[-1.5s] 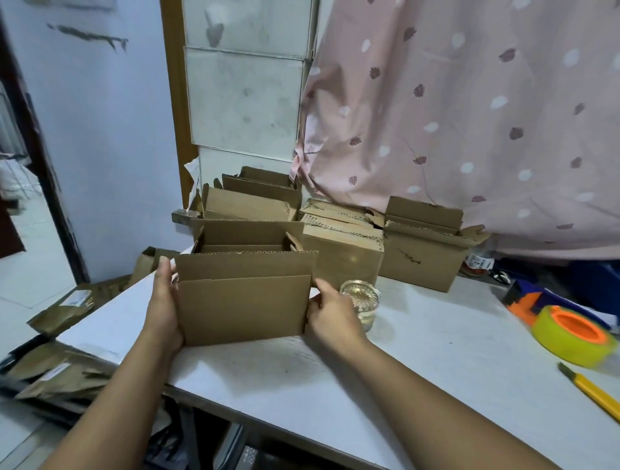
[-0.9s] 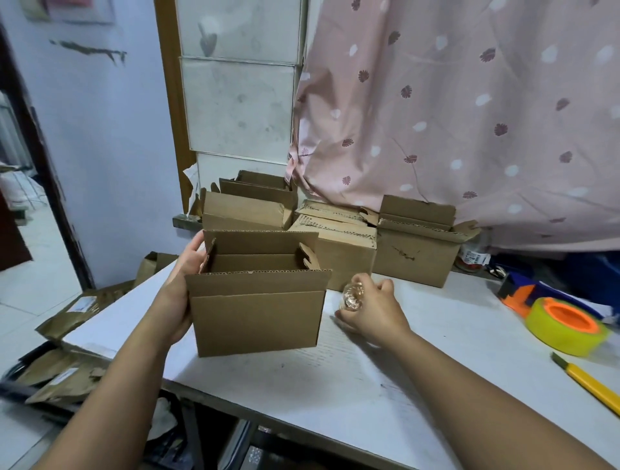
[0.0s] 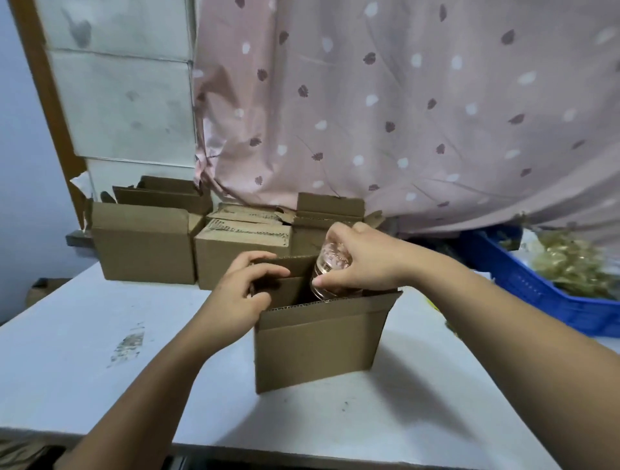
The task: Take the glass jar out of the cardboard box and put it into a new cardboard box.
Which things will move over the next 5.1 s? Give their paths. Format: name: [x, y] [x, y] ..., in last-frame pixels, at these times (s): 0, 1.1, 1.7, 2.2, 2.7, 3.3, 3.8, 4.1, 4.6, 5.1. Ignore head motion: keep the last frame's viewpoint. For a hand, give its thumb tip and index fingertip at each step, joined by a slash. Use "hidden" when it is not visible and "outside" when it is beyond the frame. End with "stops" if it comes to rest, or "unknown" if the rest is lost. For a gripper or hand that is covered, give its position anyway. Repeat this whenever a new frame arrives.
open cardboard box: [318, 329] [333, 333] [339, 344] [339, 345] [334, 342] [332, 339] [331, 339] [331, 339] [331, 336] [318, 319]
glass jar: [333, 271] [330, 299] [327, 322] [347, 323] stops
left hand: [262, 297]/[294, 273] [306, 356]/[286, 361] [309, 360]/[300, 363] [301, 359]/[288, 359] [355, 319]/[344, 323] [363, 313]/[338, 328] [366, 314]/[321, 338] [354, 315]/[326, 335] [358, 313]/[340, 324] [481, 293]/[495, 271]
right hand: [309, 284]/[324, 243] [322, 315]/[305, 273] [319, 330]/[322, 316] [358, 292]/[353, 291] [390, 309]/[370, 275] [403, 311]/[375, 301] [413, 315]/[361, 318] [414, 311]/[355, 310] [405, 309]/[370, 291] [476, 278]/[471, 255]

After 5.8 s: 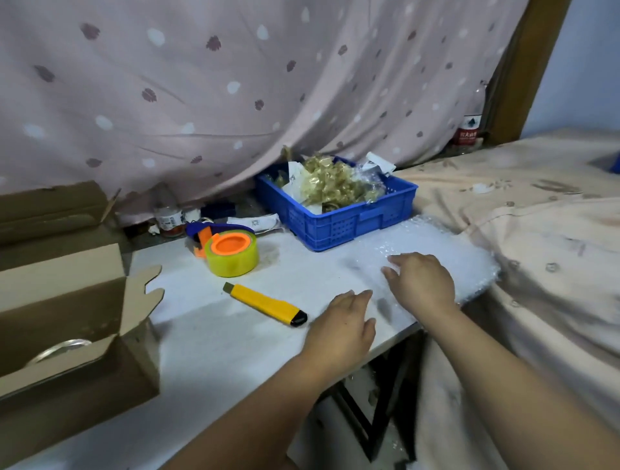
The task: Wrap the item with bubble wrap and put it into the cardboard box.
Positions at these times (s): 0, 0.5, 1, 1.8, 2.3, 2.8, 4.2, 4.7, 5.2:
bubble wrap sheet: [431, 260] [406, 252] [323, 231] [300, 296] [295, 277] [306, 275] [296, 287] [299, 275] [305, 186]
left hand: [372, 313]/[366, 282] [355, 304]/[365, 290] [321, 244]/[320, 233] [236, 273]/[261, 274] [227, 270]/[256, 275] [246, 280]/[258, 282] [239, 272]/[250, 280] [245, 275]/[246, 262] [254, 206]/[247, 185]
right hand: [385, 264]/[391, 253] [402, 241]/[398, 234] [306, 274]/[307, 245] [323, 238]/[318, 236] [317, 244]/[313, 232] [331, 234]/[329, 235] [311, 250]/[301, 255] [305, 254]/[326, 223] [285, 189]/[295, 185]

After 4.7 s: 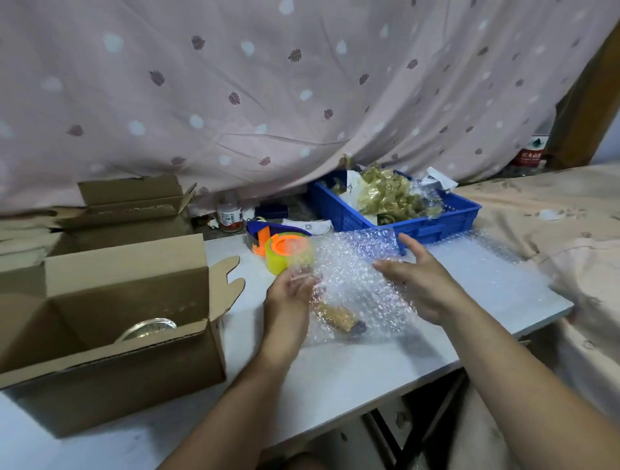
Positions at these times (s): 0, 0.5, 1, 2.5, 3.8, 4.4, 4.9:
bubble wrap sheet: [354, 283] [379, 197] [304, 148] [116, 274] hidden [177, 324] [188, 312]
left hand: [310, 277]/[312, 266] [342, 213]/[336, 193] [288, 205]/[286, 188] [63, 248]/[88, 211] [132, 310]/[131, 325] [131, 311]/[103, 342] [129, 309]/[106, 340]
right hand: [371, 264]/[390, 235] [371, 199]/[385, 197] [263, 166]/[288, 160] [154, 250]/[39, 273] [185, 321]/[196, 323] [162, 320]/[162, 321] [189, 303]/[181, 288]

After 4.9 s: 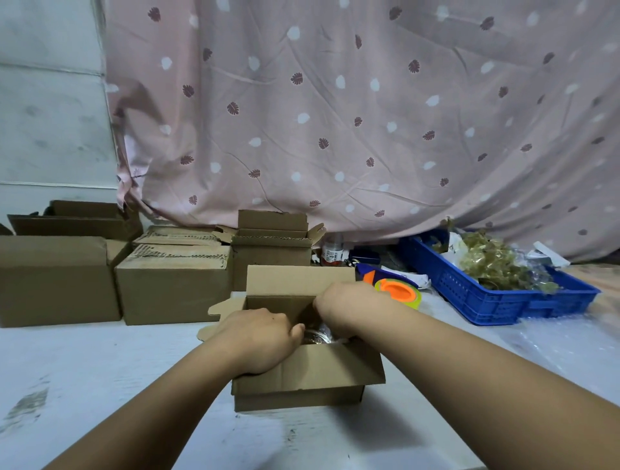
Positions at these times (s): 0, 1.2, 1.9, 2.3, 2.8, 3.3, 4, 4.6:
bubble wrap sheet: [326, 333] [342, 318] stops
bubble wrap sheets: [567, 349] [567, 349] [567, 349] [567, 349] [594, 362] [581, 354] [552, 356] [498, 350]
left hand: [306, 319]/[282, 341] [319, 286]/[316, 281] [507, 354]/[512, 324] [494, 367]/[487, 354] [463, 354]/[478, 345] [468, 356]/[481, 344] [483, 352]/[491, 351] [479, 342]/[444, 308]
right hand: [338, 325]/[325, 311] [389, 288]/[379, 283] [556, 346]/[556, 316] [560, 377]/[561, 366] [561, 360]/[560, 355] [570, 372]/[554, 355] [600, 345]/[590, 352] [475, 344]/[472, 352]

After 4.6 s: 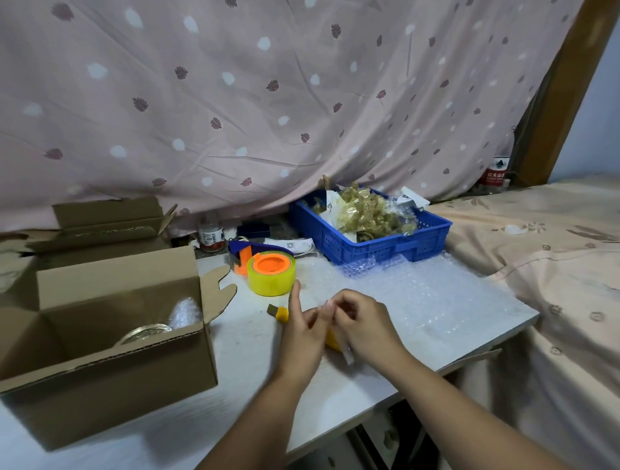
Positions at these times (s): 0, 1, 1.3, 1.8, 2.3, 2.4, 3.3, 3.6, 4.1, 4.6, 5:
bubble wrap sheets: [378, 296] [358, 302] [354, 277] [378, 230] [335, 306] [335, 312] [330, 303] [327, 304] [319, 310] [314, 311] [317, 324]
left hand: [331, 302]/[301, 274] [290, 308]/[293, 296] [289, 307]/[291, 297] [291, 313]/[293, 303] [300, 322]/[309, 312] [299, 322]/[310, 314] [297, 321]/[301, 300] [296, 315]/[296, 303] [273, 310]/[276, 297] [267, 316]/[271, 306] [252, 338]/[274, 311]
right hand: [330, 304]/[327, 313] [413, 282]/[411, 268] [407, 249]/[401, 244] [425, 226]/[422, 219] [368, 282]/[366, 282] [368, 289]/[364, 290] [355, 292]/[367, 275] [354, 298]/[354, 294] [340, 310]/[336, 307] [341, 308]/[331, 297] [341, 312]/[327, 299]

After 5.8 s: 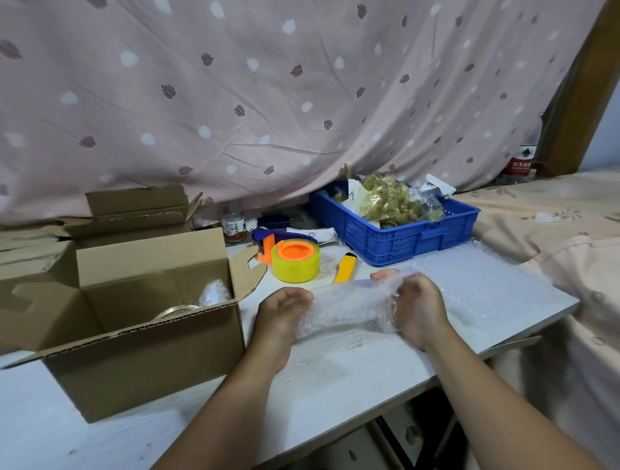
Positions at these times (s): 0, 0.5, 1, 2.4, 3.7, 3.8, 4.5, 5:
bubble wrap sheets: [349, 306] [343, 301] [350, 304] [325, 318] [305, 238] [266, 233] [119, 292] [97, 331]
left hand: [308, 293]/[310, 296] [304, 294]/[292, 270] [318, 299]/[313, 287] [315, 298]/[322, 303] [308, 201]/[281, 148] [260, 203]/[251, 153] [116, 274]/[136, 253] [104, 311]/[119, 308]
right hand: [393, 273]/[373, 282] [392, 254]/[379, 251] [371, 287]/[395, 252] [320, 310]/[309, 300] [325, 263]/[312, 224] [292, 258]/[271, 219] [167, 280]/[155, 257] [187, 297]/[160, 323]

